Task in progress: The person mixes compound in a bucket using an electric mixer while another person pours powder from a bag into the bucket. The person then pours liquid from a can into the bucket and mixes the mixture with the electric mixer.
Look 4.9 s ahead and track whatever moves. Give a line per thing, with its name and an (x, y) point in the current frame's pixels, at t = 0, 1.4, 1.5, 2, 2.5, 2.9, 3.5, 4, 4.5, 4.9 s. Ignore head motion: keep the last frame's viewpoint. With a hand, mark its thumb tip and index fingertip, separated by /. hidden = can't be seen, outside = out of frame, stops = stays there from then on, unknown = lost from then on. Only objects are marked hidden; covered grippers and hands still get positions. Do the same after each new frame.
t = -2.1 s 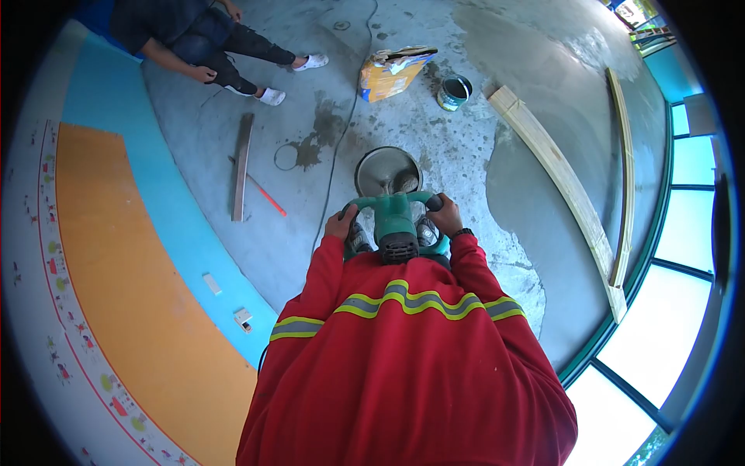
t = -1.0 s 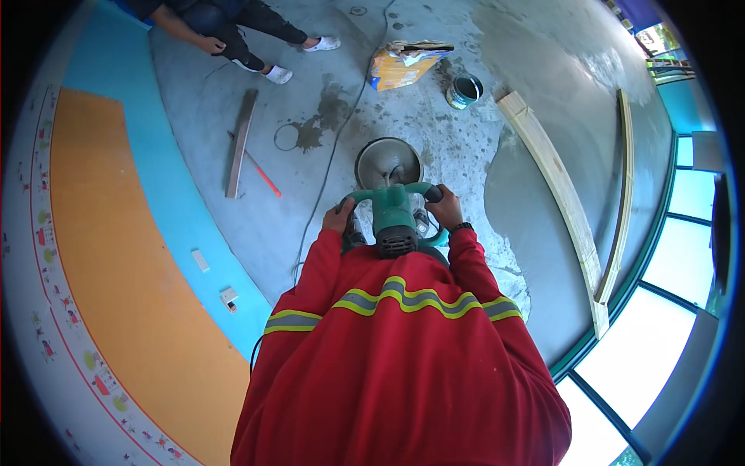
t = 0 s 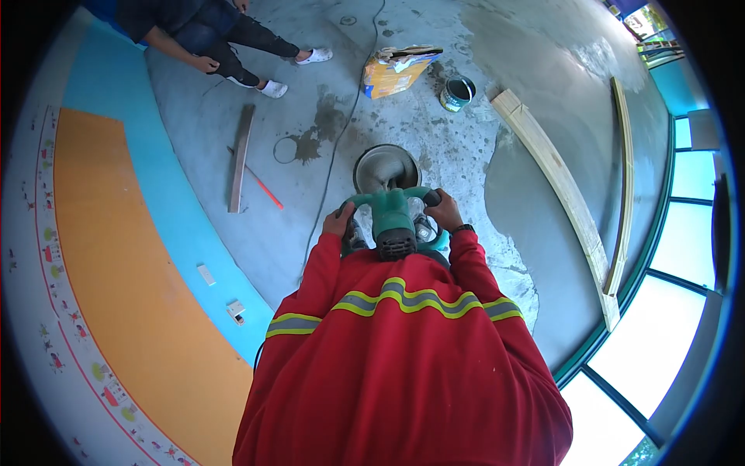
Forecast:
green electric paddle mixer: (391, 216) (389, 216) (389, 216) (387, 215) (386, 214) (390, 215) (379, 213) (371, 210) (373, 219) (381, 220)
left hand: (350, 203)/(350, 219) (350, 200)/(349, 214) (349, 201)/(349, 215) (347, 202)/(348, 215) (344, 201)/(346, 217) (349, 199)/(348, 214) (333, 188)/(334, 202) (321, 174)/(323, 188) (328, 181)/(329, 193) (340, 195)/(338, 209)
right hand: (427, 209)/(431, 196) (424, 208)/(429, 196) (424, 208)/(429, 195) (423, 206)/(428, 194) (423, 204)/(427, 192) (426, 208)/(431, 195) (423, 211)/(426, 202) (414, 215)/(418, 209) (414, 221)/(421, 213) (419, 219)/(427, 208)

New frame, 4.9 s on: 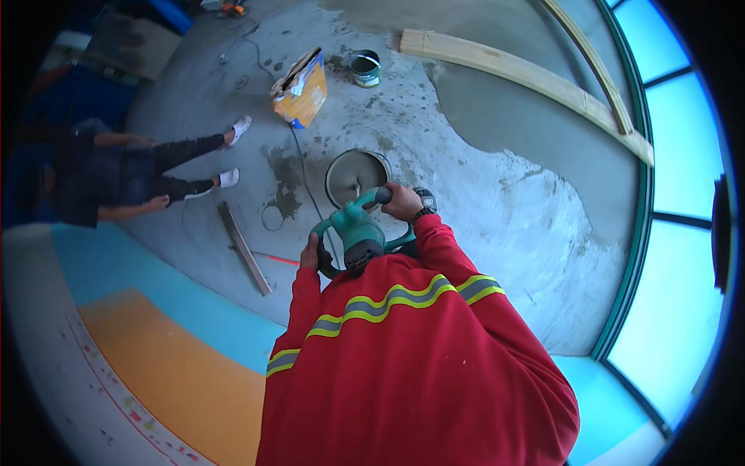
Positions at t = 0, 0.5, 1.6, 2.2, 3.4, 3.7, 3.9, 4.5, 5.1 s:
green electric paddle mixer: (356, 228) (361, 225) (393, 202) (380, 205) (371, 199) (374, 198) (375, 198) (376, 203) (363, 205)
left hand: (312, 233)/(322, 242) (320, 240)/(335, 248) (345, 211)/(359, 225) (336, 218)/(350, 231) (329, 216)/(344, 229) (332, 214)/(346, 228) (332, 212)/(347, 224) (331, 215)/(344, 228) (319, 216)/(332, 227)
right hand: (383, 206)/(385, 191) (382, 196)/(380, 180) (418, 177)/(417, 165) (405, 179)/(403, 166) (394, 172)/(392, 159) (398, 174)/(397, 161) (399, 175)/(399, 162) (401, 179)/(401, 167) (386, 180)/(388, 169)

